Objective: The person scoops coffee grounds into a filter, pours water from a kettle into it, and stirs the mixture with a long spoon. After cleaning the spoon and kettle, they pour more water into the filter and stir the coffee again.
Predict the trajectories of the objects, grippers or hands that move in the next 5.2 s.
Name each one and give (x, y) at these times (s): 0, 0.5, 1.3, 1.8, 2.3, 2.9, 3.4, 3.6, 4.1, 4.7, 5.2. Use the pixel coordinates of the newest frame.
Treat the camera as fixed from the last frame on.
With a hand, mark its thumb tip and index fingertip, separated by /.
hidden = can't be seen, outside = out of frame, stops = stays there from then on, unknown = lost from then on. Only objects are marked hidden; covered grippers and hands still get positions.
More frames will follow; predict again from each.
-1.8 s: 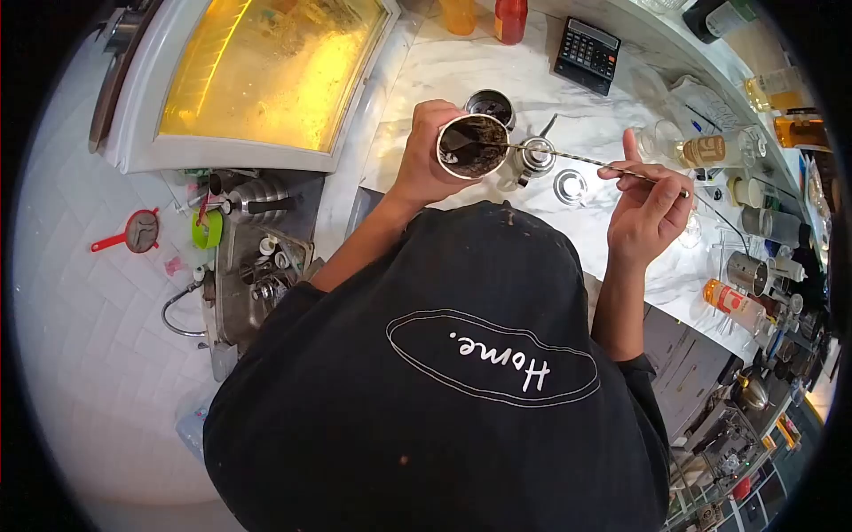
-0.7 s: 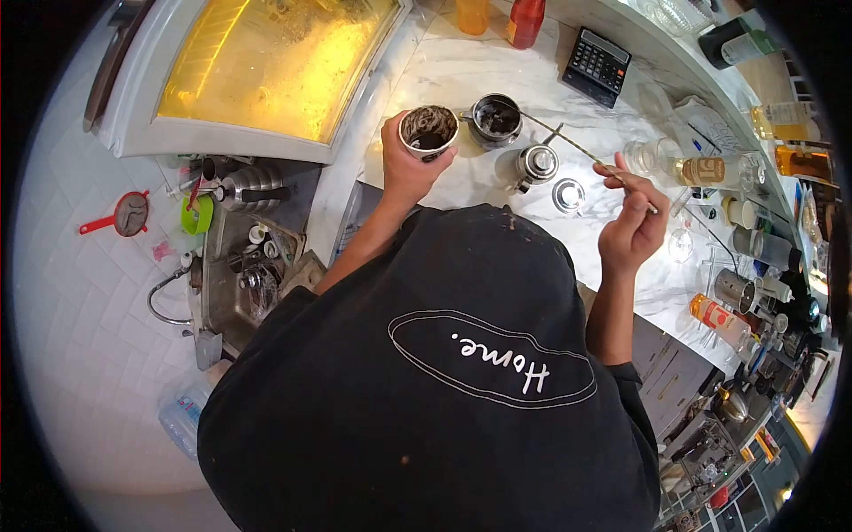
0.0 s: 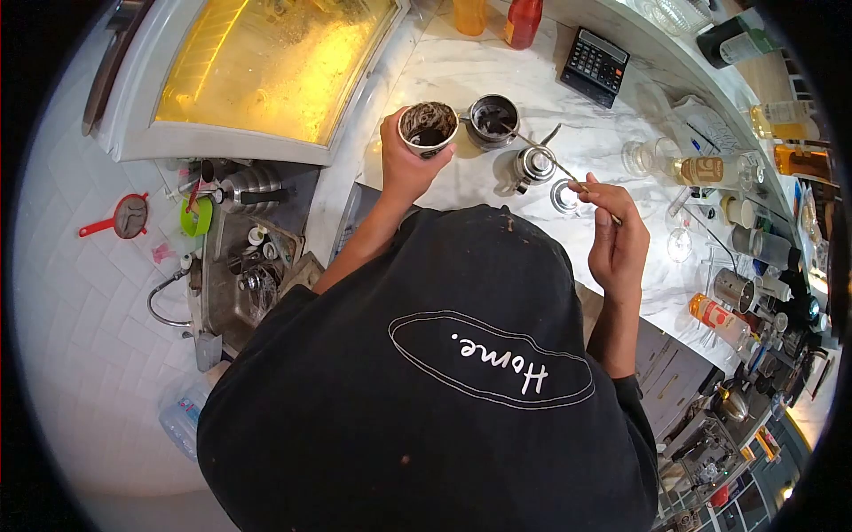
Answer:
white paper cup of coffee grounds: (427, 128) (428, 129) (431, 106) (537, 72) (560, 73) (547, 65) stops
long twisted metal bar spoon: (554, 162) (559, 160) (611, 142) (668, 85) (624, 28) (581, 20) stops
left hand: (452, 147)/(414, 111) (453, 149)/(415, 111) (451, 129)/(407, 90) (534, 108)/(532, 44) (549, 93)/(565, 57) (546, 87)/(542, 53) (521, 84)/(520, 50) (505, 81)/(500, 49) (428, 94)/(407, 76) (456, 177)/(448, 154) (438, 194)/(430, 171)
right hand: (596, 204)/(589, 195) (604, 208)/(596, 201) (733, 224)/(714, 200) (787, 118)/(764, 104) outside/(645, 9) (583, 0)/(586, 10) (578, 16)/(582, 26) (576, 19)/(586, 28) (592, 72)/(594, 80) (556, 187)/(561, 190) (535, 181)/(523, 185)

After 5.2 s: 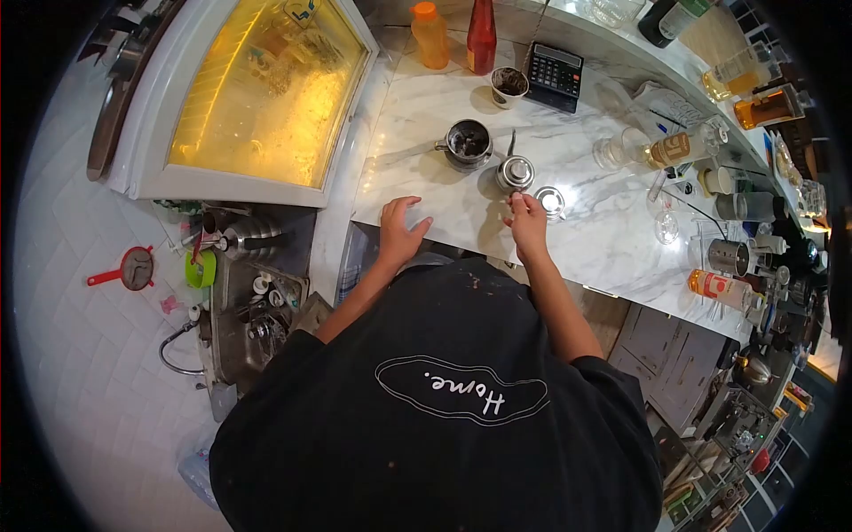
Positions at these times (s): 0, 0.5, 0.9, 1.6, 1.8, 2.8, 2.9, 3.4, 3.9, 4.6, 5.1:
small steel gooseneck kettle: (515, 174) (540, 174) (529, 150) (507, 127) (511, 127) (504, 127) (503, 131) (491, 114) (503, 118) (501, 114) (493, 116)
left hand: (428, 220)/(418, 200) (411, 207)/(402, 187) (405, 191)/(398, 171) (403, 183)/(394, 163) (403, 180)/(394, 159) stops
right hand: (515, 193)/(506, 199) (555, 185)/(546, 201) (535, 152)/(561, 175) (503, 130)/(529, 138) (509, 131)/(536, 140) (499, 129)/(529, 140) (497, 134)/(526, 143) (480, 119)/(512, 125) (492, 122)/(523, 127) (488, 120)/(517, 122) (480, 118)/(510, 120)

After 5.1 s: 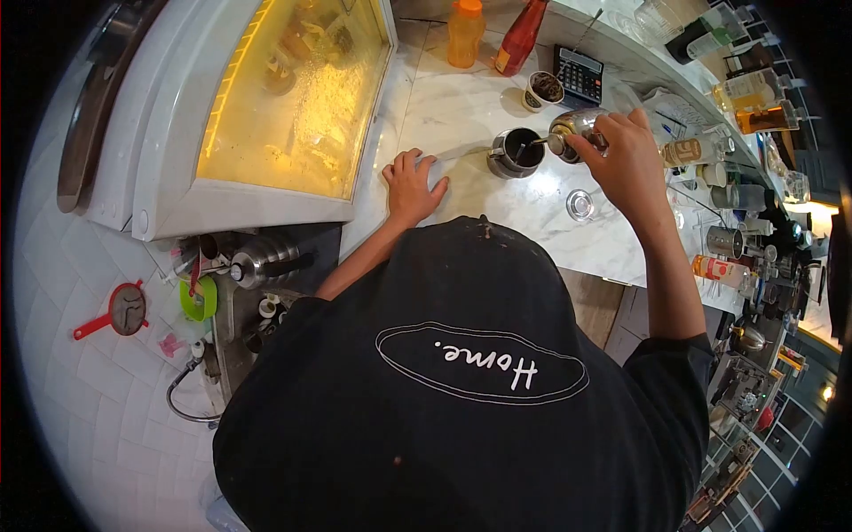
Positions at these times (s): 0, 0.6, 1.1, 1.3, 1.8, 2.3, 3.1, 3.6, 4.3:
small steel gooseneck kettle: (580, 136) (583, 178) (559, 169) stops
large ribbed steel kettle with black handle: (264, 259) (264, 259) (264, 259) (264, 259) (264, 259) (264, 259) (264, 259) (263, 271) (312, 302)
left hand: (445, 182)/(434, 160) (445, 181)/(435, 159) (443, 186)/(434, 164) (441, 198)/(433, 175) (440, 253)/(428, 232) (450, 321)/(429, 310) (335, 398)/(313, 401) (328, 401)/(306, 403) (323, 374)/(302, 373)
right hand: (575, 139)/(600, 143) (609, 175)/(599, 191) (574, 175)/(564, 188) (566, 179)/(560, 188) (560, 227)/(559, 227) (535, 253)/(535, 252) (273, 274)/(286, 240) (271, 265)/(285, 262) (338, 283)/(362, 292)

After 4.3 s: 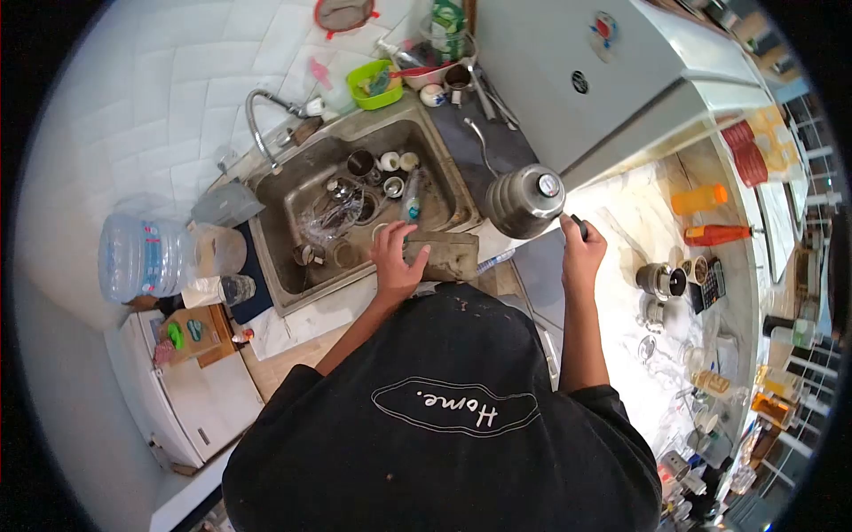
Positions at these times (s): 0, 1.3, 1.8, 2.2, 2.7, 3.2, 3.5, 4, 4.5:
large ribbed steel kettle with black handle: (524, 202) (678, 371) (687, 367) stops
left hand: (425, 250)/(413, 228) (613, 270)/(621, 253) stops
right hand: (564, 218)/(568, 240) (683, 398)/(672, 410) (693, 390)/(684, 404) (698, 382)/(688, 397) stops

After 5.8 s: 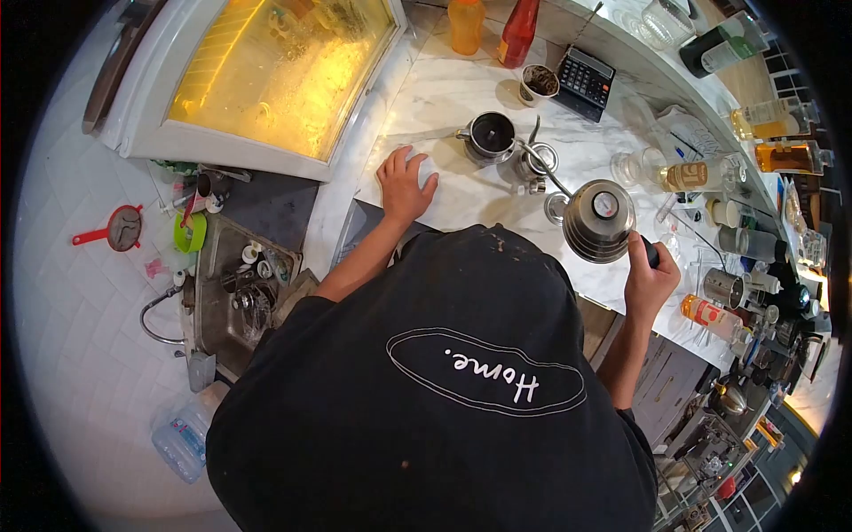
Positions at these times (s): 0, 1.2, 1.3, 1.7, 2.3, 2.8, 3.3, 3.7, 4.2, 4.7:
large ribbed steel kettle with black handle: (599, 221) (601, 223) (599, 222) (590, 210) (583, 216) (551, 221) (421, 243) (303, 243) (259, 214) (266, 211)
left hand: (435, 177)/(425, 156) (435, 177)/(425, 156) (435, 177)/(426, 156) (435, 177)/(425, 155) (433, 178)/(424, 157) (420, 222)/(408, 205) (329, 276)/(315, 262) (296, 319)/(283, 309) (285, 330)/(272, 323) (281, 325)/(269, 317)
right hand: (634, 230)/(635, 260) (636, 235)/(636, 262) (634, 234)/(635, 261) (628, 221)/(628, 247) (627, 228)/(624, 254) (600, 235)/(592, 258) (465, 245)/(477, 273) (322, 242)/(335, 262) (262, 214)/(276, 228) (269, 217)/(283, 225)

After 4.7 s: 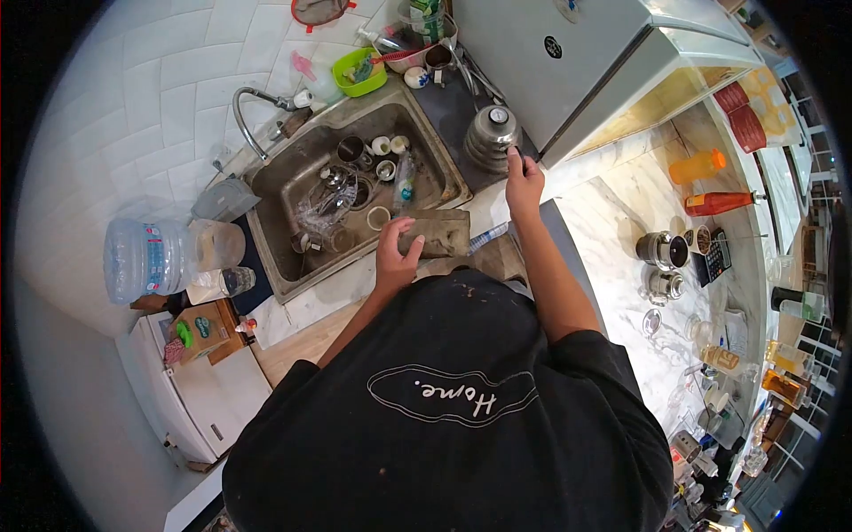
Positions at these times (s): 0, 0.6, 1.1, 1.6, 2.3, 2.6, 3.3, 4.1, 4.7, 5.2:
long twisted metal bar spoon: (735, 238) (735, 238) (735, 238) (735, 238) (737, 246) (738, 263) (720, 293) stops
left hand: (420, 238)/(412, 221) (496, 232)/(494, 211) (608, 258)/(612, 238) (624, 261)/(632, 233) (621, 258)/(638, 218) (624, 249)/(634, 210) stops
right hand: (509, 149)/(505, 165) (604, 253)/(602, 255) (691, 302)/(687, 300) (716, 272)/(712, 272) (724, 243)/(720, 242) (744, 271)/(737, 266) (702, 275)/(700, 271) stops

